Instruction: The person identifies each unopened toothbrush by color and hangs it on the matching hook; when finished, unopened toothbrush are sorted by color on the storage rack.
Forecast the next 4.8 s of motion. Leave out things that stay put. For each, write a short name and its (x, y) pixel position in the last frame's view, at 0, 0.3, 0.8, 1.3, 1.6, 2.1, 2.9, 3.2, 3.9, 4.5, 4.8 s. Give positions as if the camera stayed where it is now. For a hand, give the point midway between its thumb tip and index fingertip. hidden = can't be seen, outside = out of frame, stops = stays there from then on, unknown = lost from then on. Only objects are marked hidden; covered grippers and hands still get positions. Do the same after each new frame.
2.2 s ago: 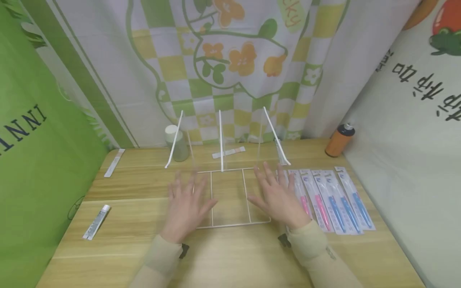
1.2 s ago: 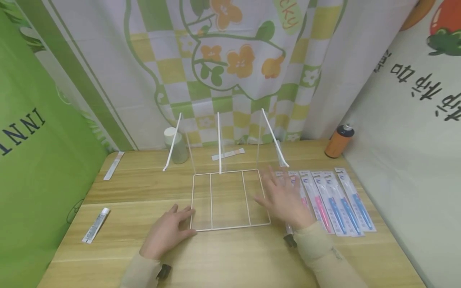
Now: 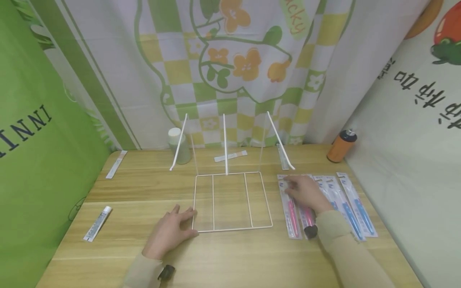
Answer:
packaged pink toothbrush: (290, 207) (290, 207) (290, 207) (290, 205) (289, 203) (281, 197) (254, 196) (245, 205) (234, 206) (229, 183) (227, 171)
right hand: (287, 183) (288, 183) (288, 182) (288, 179) (289, 178) (283, 173) (258, 178) (251, 188) (238, 190) (234, 171) (234, 158)

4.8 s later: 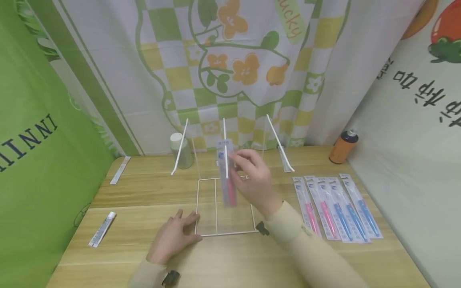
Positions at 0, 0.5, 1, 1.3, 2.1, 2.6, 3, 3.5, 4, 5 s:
packaged pink toothbrush: (228, 174) (226, 155) (225, 150) (225, 150) (225, 145) stops
right hand: (234, 160) (232, 141) (232, 136) (231, 137) (231, 137) (240, 145) (267, 154) (295, 168) (298, 177) (302, 187)

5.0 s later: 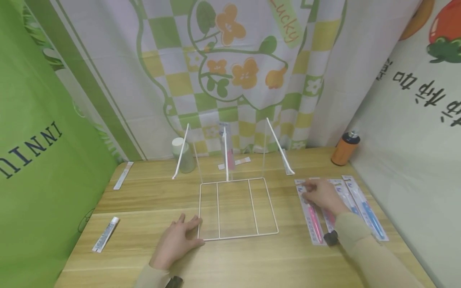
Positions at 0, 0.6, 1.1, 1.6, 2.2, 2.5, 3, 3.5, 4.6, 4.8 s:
packaged pink toothbrush: (310, 212) (311, 212) (308, 210) (299, 206) (280, 204) (271, 206) (257, 206) (243, 213) (234, 199) (232, 190)
right hand: (304, 189) (304, 189) (303, 185) (297, 179) (278, 180) (268, 183) (256, 189) (240, 198) (233, 186) (232, 178)

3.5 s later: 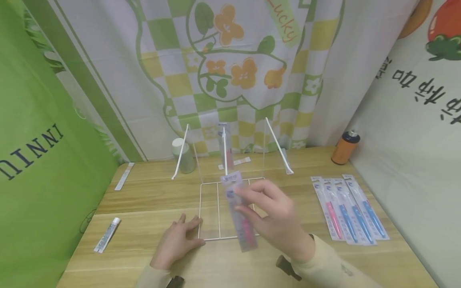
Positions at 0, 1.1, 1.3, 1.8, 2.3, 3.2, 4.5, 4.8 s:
packaged pink toothbrush: (240, 212) (233, 199) (231, 190) (228, 172) (227, 160) (226, 157) stops
right hand: (239, 198) (232, 185) (231, 178) (232, 161) (230, 149) (230, 146) (274, 158) (292, 165)

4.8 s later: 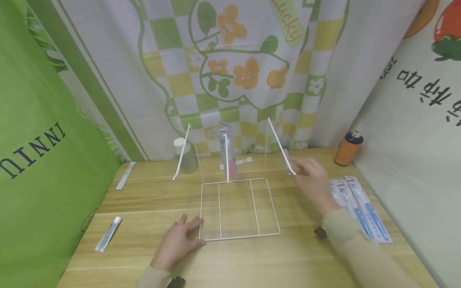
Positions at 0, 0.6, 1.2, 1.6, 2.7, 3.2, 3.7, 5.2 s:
packaged pink toothbrush: (331, 211) (331, 211) (330, 211) (330, 210) (318, 205) (304, 206) (284, 210) (238, 211)
right hand: (294, 166) (315, 172) (321, 185) (322, 187) (313, 177) (300, 181) (282, 188) (236, 196)

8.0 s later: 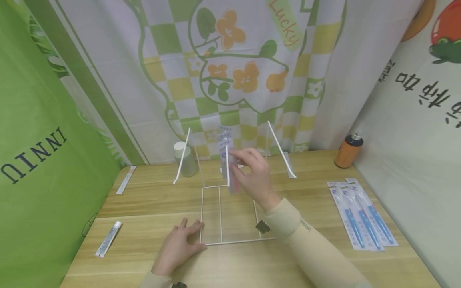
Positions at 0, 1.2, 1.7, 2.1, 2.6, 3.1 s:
right hand: (234, 158) (285, 172) (324, 173) (342, 178) (342, 184) (339, 189)

